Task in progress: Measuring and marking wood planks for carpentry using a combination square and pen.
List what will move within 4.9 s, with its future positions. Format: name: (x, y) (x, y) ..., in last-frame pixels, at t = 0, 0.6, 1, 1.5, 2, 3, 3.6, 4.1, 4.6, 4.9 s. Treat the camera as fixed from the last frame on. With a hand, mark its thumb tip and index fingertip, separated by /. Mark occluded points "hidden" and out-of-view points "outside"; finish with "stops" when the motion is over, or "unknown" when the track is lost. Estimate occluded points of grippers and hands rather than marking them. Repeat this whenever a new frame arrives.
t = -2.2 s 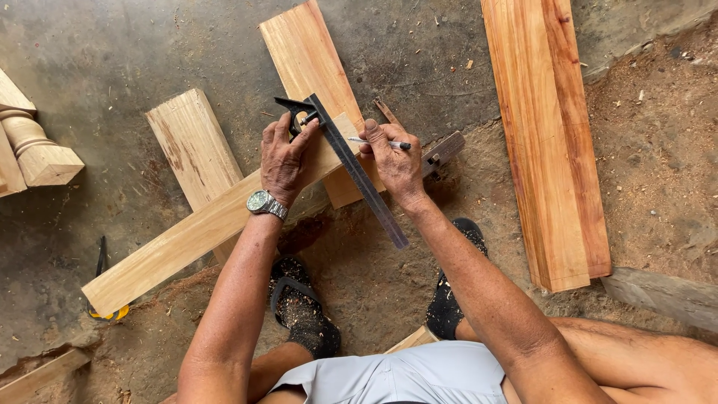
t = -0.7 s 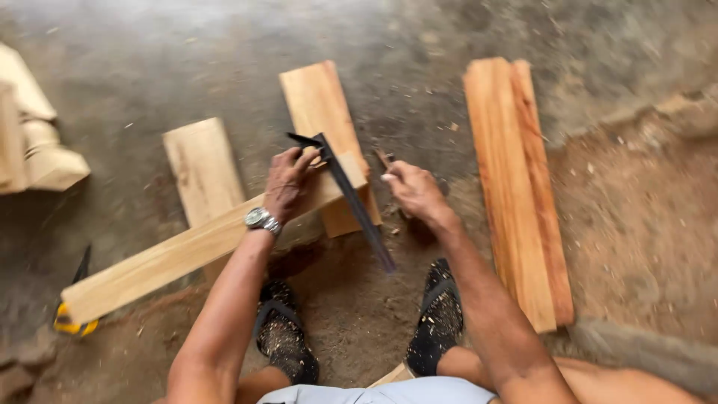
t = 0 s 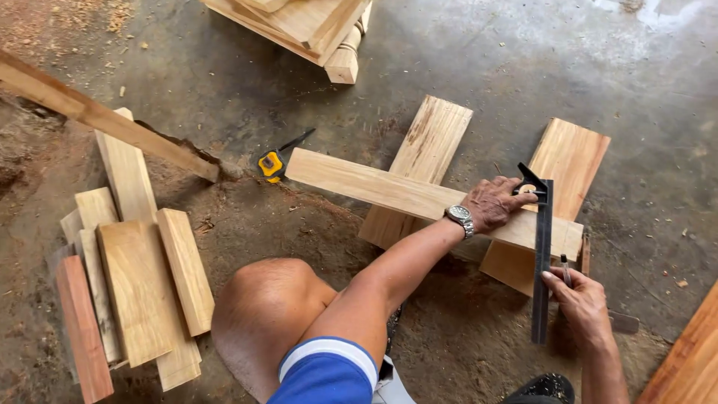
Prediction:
black combination square: (543, 232) (500, 218) (502, 216) (509, 222) (533, 229) (524, 226) (605, 223) (611, 225) (596, 233) (560, 231)
clear ballpoint pen with black cap: (565, 273) (535, 260) (515, 252) (517, 255) (549, 264) (538, 256) (611, 265) (618, 266) (600, 276) (576, 271)
long pale wooden plank: (432, 203) (432, 203) (432, 203) (432, 203) (432, 203) (432, 203) (432, 203) (402, 208) (385, 217) (395, 216)
left hand: (515, 204)/(536, 196) (473, 197)/(492, 184) (472, 199)/(486, 190) (493, 193)/(501, 186) (514, 192)/(519, 187) (508, 201)/(516, 190) (465, 254)/(489, 196) (415, 227)/(452, 198) (436, 221)/(413, 214) (447, 235)/(411, 211)
right hand: (546, 275)/(545, 272) (505, 256)/(505, 252) (507, 257)/(509, 255) (509, 260)/(511, 259) (531, 265)/(528, 267) (522, 256)/(519, 258) (586, 252)/(586, 244) (595, 250)/(597, 243) (576, 262)/(578, 255) (551, 264)/(550, 256)

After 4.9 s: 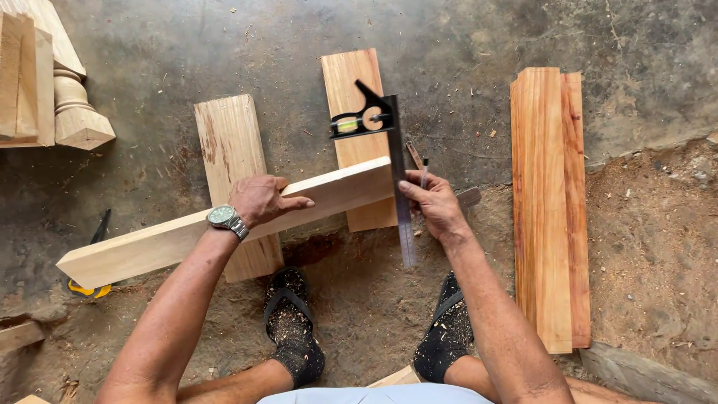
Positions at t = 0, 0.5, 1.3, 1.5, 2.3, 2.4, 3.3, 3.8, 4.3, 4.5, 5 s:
black combination square: (396, 151) (366, 180) (394, 163) (364, 181) (373, 171) (363, 165) (390, 142) (372, 151) (407, 149) (394, 148) (351, 203)
clear ballpoint pen with black cap: (424, 177) (393, 196) hidden hidden (399, 183) (389, 177) (414, 173) (395, 188) (427, 183) (419, 179) (380, 222)
long pale wooden plank: (230, 222) (238, 220) (221, 236) (215, 234) (228, 201) (224, 196) (217, 224) (220, 219) (210, 247) (213, 237) (229, 166)
left hand: (311, 207)/(273, 203) (314, 204)/(276, 202) (306, 218)/(270, 212) (276, 231)/(253, 217) (337, 210)/(337, 175) (335, 202)/(344, 177) (349, 217)/(343, 174) (293, 220)/(282, 189) (256, 217)/(242, 227) (260, 208)/(250, 218) (282, 166)/(264, 149)
right hand: (404, 183)/(401, 176) (377, 203)/(373, 197) (402, 184)/(399, 176) (373, 200)/(370, 195) (384, 187)/(379, 185) (377, 183)/(372, 181) (394, 174)/(389, 168) (380, 182)/(378, 180) (406, 177)/(403, 170) (400, 176)/(397, 170) (360, 222)/(357, 220)

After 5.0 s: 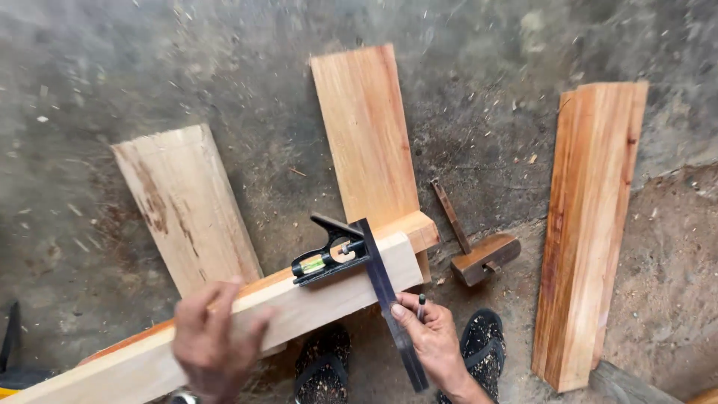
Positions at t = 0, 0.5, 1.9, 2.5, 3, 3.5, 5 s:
black combination square: (379, 278) (377, 288) (381, 280) (403, 260) (361, 249) (357, 266) (345, 269)
clear ballpoint pen with black cap: (421, 309) (428, 337) (429, 325) (486, 265) (424, 335) (437, 344) (432, 332)
long pale wooden plank: (213, 342) (252, 314) (266, 312) (222, 303) (249, 319) (256, 330) (266, 332)
left hand: (288, 313)/(256, 288) (367, 326)/(371, 268) (372, 320)/(357, 268) (347, 300)/(355, 276) (354, 343)/(370, 309) (369, 346)/(386, 308) (380, 354)/(390, 307)
right hand: (396, 313)/(390, 303) (397, 333)/(392, 330) (406, 316)/(405, 319) (449, 225)/(465, 198) (387, 323)/(381, 308) (402, 334)/(397, 324) (398, 326)/(391, 325)

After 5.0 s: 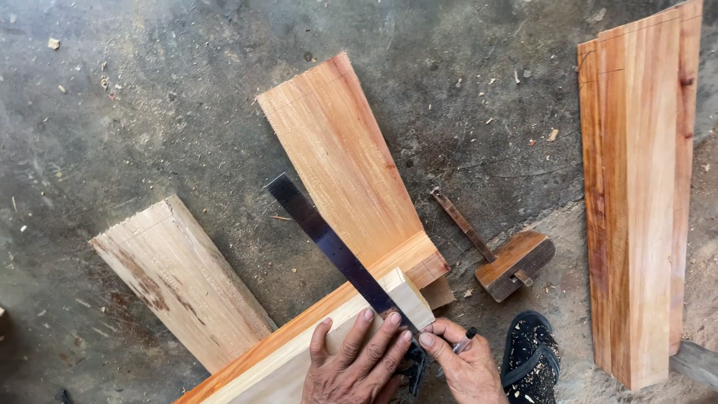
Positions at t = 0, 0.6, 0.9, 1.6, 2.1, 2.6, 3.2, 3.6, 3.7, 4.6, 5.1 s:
black combination square: (365, 284) (361, 281) (367, 278) (367, 276) (373, 271) (373, 276) (374, 273) (376, 264) (380, 262) (373, 267) (381, 268)
clear ballpoint pen with black cap: (461, 342) (456, 339) (522, 356) (459, 353) (456, 330) (462, 336) (462, 332) (474, 330) (463, 326) (452, 326) (508, 321)
long pale wooden plank: (286, 365) (280, 368) (276, 367) (273, 368) (274, 368) (282, 372) (284, 367) (278, 364) (275, 363) (271, 369) (260, 394)
left hand: (402, 375)/(408, 333) (396, 374)/(403, 328) (396, 374)/(404, 326) (397, 366)/(405, 322) (403, 367)/(411, 326) (404, 359)/(415, 326) (405, 358)/(416, 326) (403, 361)/(413, 319) (404, 361)/(415, 318) (400, 367)/(411, 322) (402, 375)/(414, 332)
right hand: (425, 336)/(418, 335) (425, 332)/(418, 331) (490, 342)/(474, 325) (444, 351)/(431, 334) (431, 329)/(426, 322) (432, 334)/(429, 327) (435, 331)/(433, 325) (451, 322)/(445, 301) (435, 317)/(433, 302) (429, 323)/(422, 307) (465, 332)/(463, 330)

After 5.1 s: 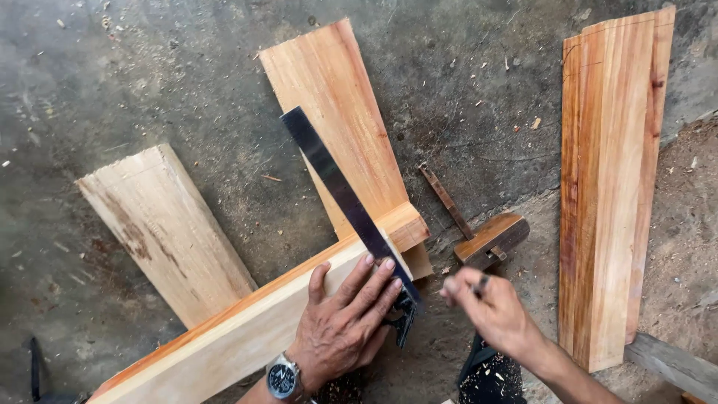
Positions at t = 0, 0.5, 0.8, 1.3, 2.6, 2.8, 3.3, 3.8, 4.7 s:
black combination square: (367, 230) (399, 238) (449, 210) (514, 208) (488, 241) (501, 239) (526, 234) (501, 292) (272, 366)
clear ballpoint pen with black cap: (480, 286) (477, 295) (500, 278) (541, 284) (522, 319) (530, 319) (544, 315) (587, 376) outside
long pale wooden plank: (245, 342) (216, 384) (213, 371) (260, 368) (268, 265) (250, 286) (267, 330) (314, 336) outside
left hand: (383, 332)/(396, 286) (342, 368)/(319, 320) (270, 358)/(239, 300) (276, 370)/(294, 343) (247, 229)/(268, 230) (241, 250)/(259, 253) (250, 323)/(269, 315) (298, 331)/(318, 322) (261, 392)/(280, 370)
right hand: (441, 298)/(440, 299) (456, 288)/(443, 274) (487, 261)/(479, 244) (535, 257)/(528, 250) (523, 298)/(514, 276) (530, 299)/(523, 280) (547, 295)/(542, 275) (553, 356)/(546, 324) outside/(315, 382)

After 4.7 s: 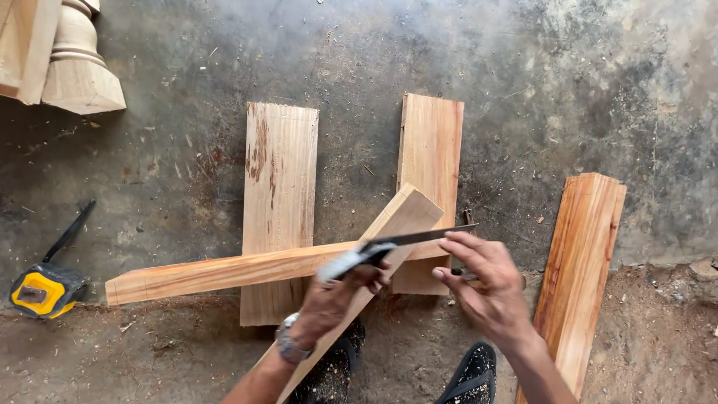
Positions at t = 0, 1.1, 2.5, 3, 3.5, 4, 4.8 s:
black combination square: (393, 242) (380, 244) (380, 243) (377, 242) (379, 243) (442, 305) (506, 227)
clear ballpoint pen with black cap: (458, 273) (436, 262) (436, 252) (420, 246) (452, 269) (436, 360) (554, 293)
long pale wooden plank: (325, 314) (340, 306) (348, 303) (347, 302) (348, 303) (361, 296) (353, 316)
left hand: (366, 270)/(383, 258) (359, 257)/(347, 250) (358, 257)/(344, 249) (356, 256)/(343, 248) (355, 255)/(342, 249) (404, 323)/(409, 315) outside/(321, 355)
right hand: (436, 276)/(442, 243) (414, 255)/(415, 252) (427, 242)/(424, 243) (410, 255)/(401, 241) (442, 277)/(431, 267) (448, 304)/(423, 319) (531, 282)/(517, 264)

